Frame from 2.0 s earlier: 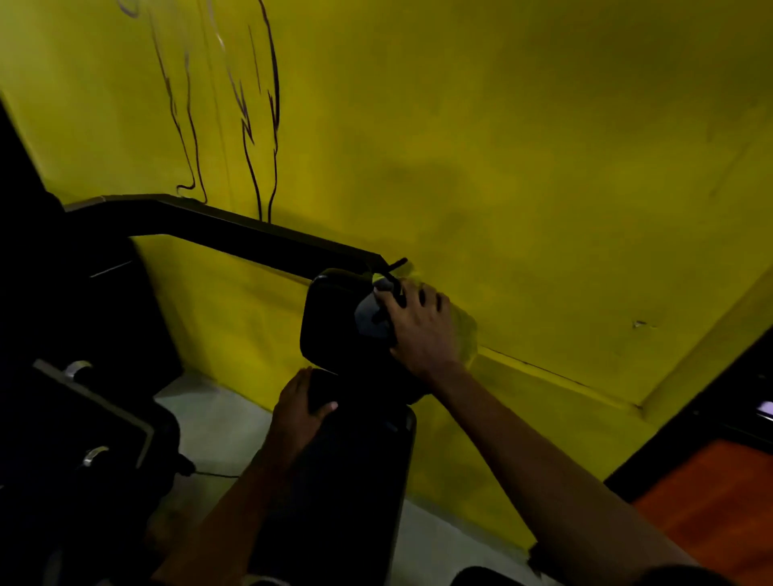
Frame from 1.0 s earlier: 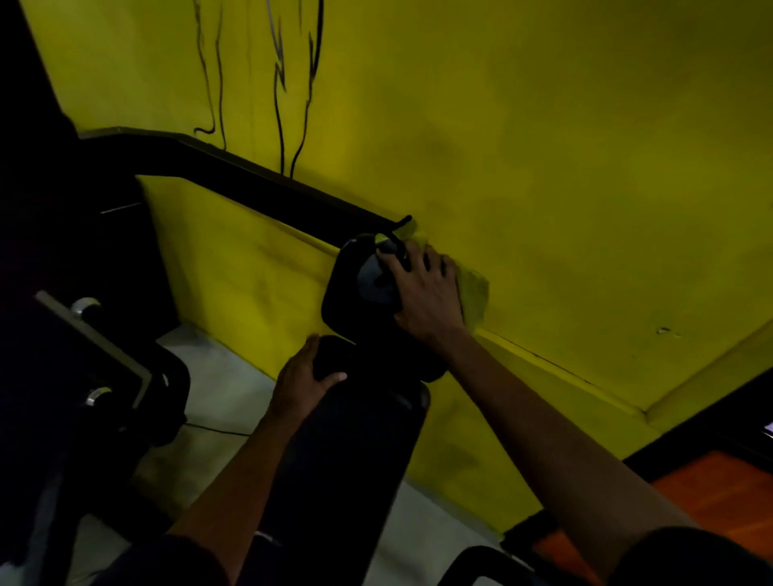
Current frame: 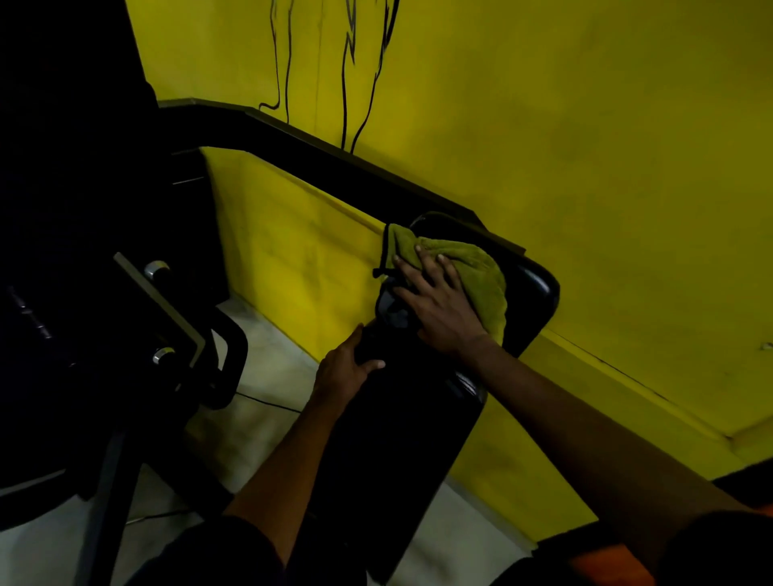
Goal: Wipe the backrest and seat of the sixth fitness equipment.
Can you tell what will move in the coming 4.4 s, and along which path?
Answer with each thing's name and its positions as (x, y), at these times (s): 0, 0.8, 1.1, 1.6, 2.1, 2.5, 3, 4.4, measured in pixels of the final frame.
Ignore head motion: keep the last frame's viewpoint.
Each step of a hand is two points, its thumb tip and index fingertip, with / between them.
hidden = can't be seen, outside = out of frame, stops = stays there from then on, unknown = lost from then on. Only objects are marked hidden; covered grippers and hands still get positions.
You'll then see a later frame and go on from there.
yellow and grey towel: (447, 280) (496, 242) (527, 269) (545, 281) (505, 355) (469, 397) (473, 347) (417, 286)
left hand: (385, 361)/(358, 324) (398, 314)/(376, 280) (415, 281)/(394, 246) (441, 271)/(438, 212) (442, 271)/(430, 212) (404, 290)/(388, 260) (382, 344)/(368, 319) (374, 350)/(367, 331)
right hand: (425, 318)/(400, 288) (458, 265)/(462, 215) (485, 280)/(507, 237) (502, 295)/(555, 267) (469, 353)/(531, 342) (450, 431)/(474, 381) (454, 371)/(446, 337) (388, 300)/(384, 281)

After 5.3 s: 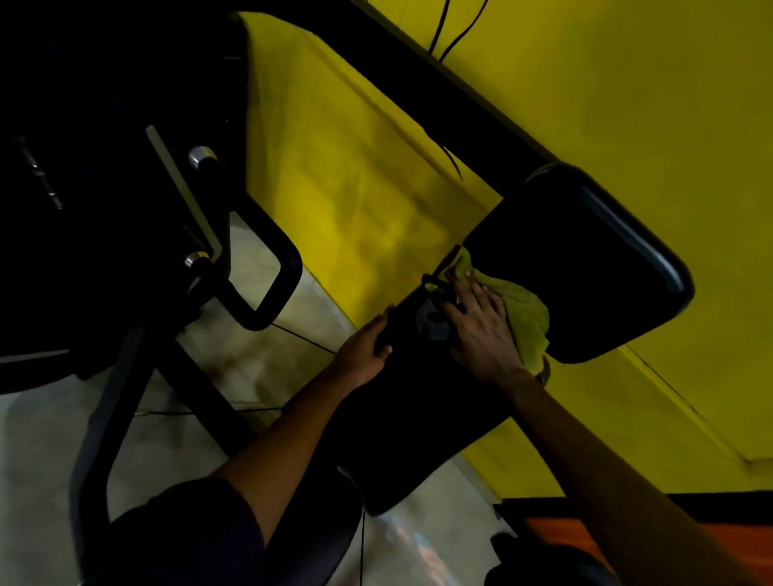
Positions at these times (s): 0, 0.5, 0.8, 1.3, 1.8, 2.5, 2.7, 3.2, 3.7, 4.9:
yellow and grey towel: (489, 312) (452, 305) (470, 311) (427, 314) (397, 331) (340, 374) (340, 377) (319, 398) (362, 395) (440, 349)
left hand: (387, 347)/(390, 308) (372, 365)/(381, 328) (357, 385)/(362, 340) (332, 433)/(325, 391) (302, 508)/(299, 445) (305, 506)/(294, 441) (306, 506)/(283, 438) (304, 504)/(272, 445) (305, 503)/(275, 440) (366, 395)/(361, 350)
right hand: (453, 331)/(441, 294) (410, 327)/(404, 298) (434, 348)/(423, 298) (395, 348)/(389, 316) (362, 361)/(358, 320) (320, 404)/(304, 368) (310, 416)/(307, 386) (319, 435)/(310, 424) (346, 421)/(325, 394) (430, 380)/(421, 338)

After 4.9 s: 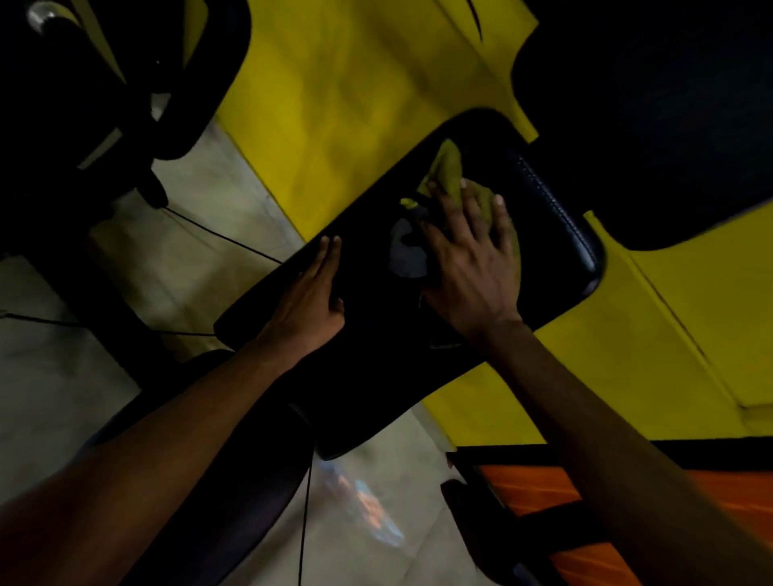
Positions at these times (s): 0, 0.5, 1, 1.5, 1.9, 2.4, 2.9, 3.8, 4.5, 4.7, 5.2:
yellow and grey towel: (453, 230) (523, 228) (523, 270) (481, 318) (536, 312) (578, 315) (491, 368) (406, 411) (343, 444) (338, 446) (350, 441)
left hand: (334, 298)/(333, 234) (358, 296)/(372, 228) (353, 300)/(369, 228) (342, 301)/(361, 232) (442, 237)/(493, 194) (497, 257)/(541, 204) (438, 301)/(495, 275) (362, 353)/(417, 332) (336, 385)/(378, 358) (325, 391)/(372, 360) (237, 432)/(240, 382)
right hand: (434, 274)/(426, 213) (486, 272)/(520, 206) (462, 301)/(521, 244) (425, 329)/(485, 296) (522, 309)/(592, 296) (573, 307)/(637, 297) (493, 351)/(532, 352) (405, 392)/(430, 399) (342, 433)/(377, 435) (340, 434)/(377, 439) (312, 457)/(360, 412)

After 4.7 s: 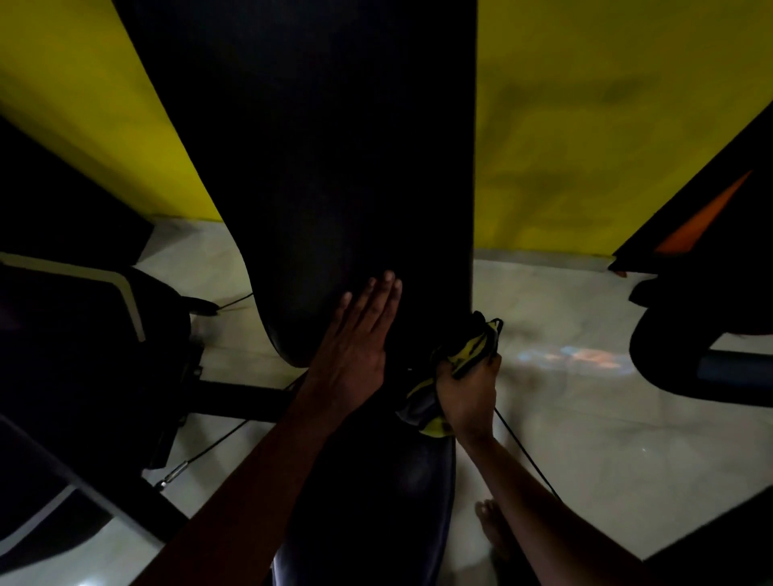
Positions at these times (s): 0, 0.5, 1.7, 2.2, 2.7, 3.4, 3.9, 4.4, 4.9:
yellow and grey towel: (452, 370) (443, 363) (386, 313) (357, 273) (425, 330) (380, 423) (329, 429) (297, 424) (296, 436)
left hand: (380, 344)/(391, 283) (360, 428)/(332, 389) (365, 430)/(327, 392) (366, 431)/(326, 393) (361, 434)/(321, 400) (319, 505)/(282, 474) (299, 543)/(262, 512) (289, 582)/(276, 549) outside
right hand: (443, 360)/(485, 333) (427, 402)/(426, 335) (369, 338)/(359, 322) (364, 323)/(315, 297) (431, 372)/(399, 354) (348, 439)/(356, 383) (295, 454)/(289, 403) (260, 456)/(276, 417) (257, 466)/(267, 417)

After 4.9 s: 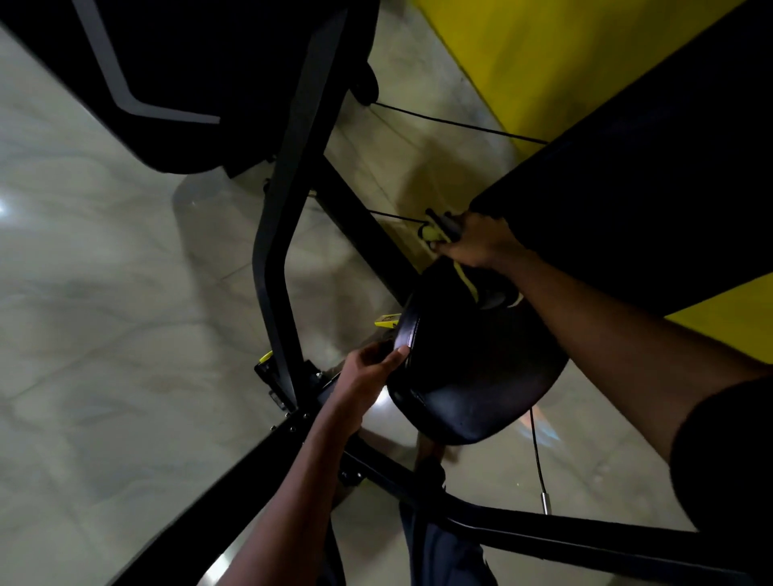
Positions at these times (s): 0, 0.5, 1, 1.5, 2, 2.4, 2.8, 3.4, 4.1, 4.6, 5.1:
yellow and grey towel: (471, 256) (477, 288) (521, 320) (547, 349) (526, 390) (497, 416) (490, 412) (441, 417) (429, 344) (462, 277) (489, 346)
left hand: (407, 355)/(410, 349) (432, 339)/(416, 306) (466, 325)/(436, 277) (470, 329)/(441, 276) (467, 330)/(438, 278) (451, 324)/(432, 281) (403, 324)/(417, 312) (383, 287)/(412, 321) (315, 326)/(356, 344) (386, 333)/(396, 341) (426, 350)/(415, 309)
right hand: (431, 248)/(450, 223) (449, 275)/(466, 244) (497, 293)/(524, 271) (545, 319)/(570, 315) (543, 362)/(578, 370) (514, 387)/(554, 396) (457, 407)/(489, 370) (403, 452)/(390, 389) (389, 353)/(397, 312) (432, 265)/(449, 234) (477, 318)/(506, 299)

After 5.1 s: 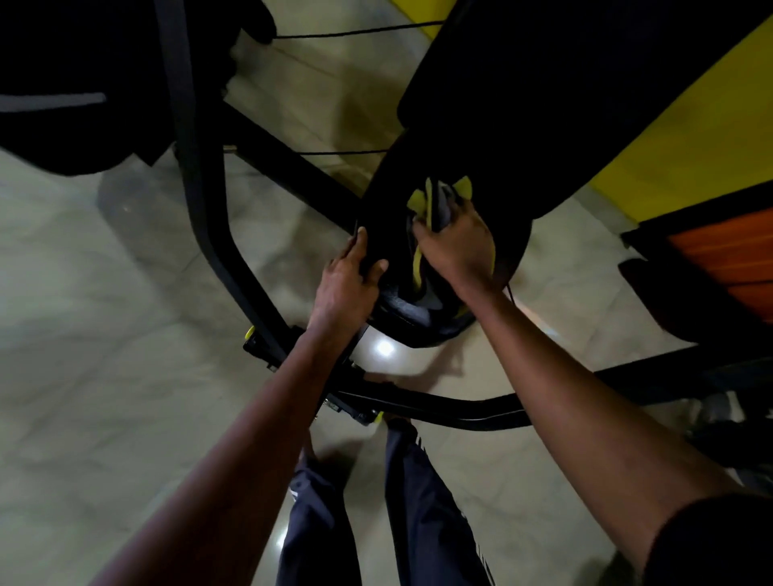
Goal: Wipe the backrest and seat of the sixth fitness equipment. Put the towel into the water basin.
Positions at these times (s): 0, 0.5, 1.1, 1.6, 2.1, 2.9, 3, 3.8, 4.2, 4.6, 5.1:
yellow and grey towel: (444, 242) (486, 287) (485, 304) (439, 347) (575, 345) hidden hidden hidden hidden hidden hidden
left hand: (382, 262)/(362, 227) (382, 259)/(368, 220) (394, 259)/(374, 233) (368, 277)/(365, 253) (75, 146)/(114, 0) unknown
right hand: (424, 217)/(449, 191) (481, 254)/(516, 264) (495, 287)/(495, 289) (458, 324)/(464, 320) (503, 295)/(516, 207) unknown

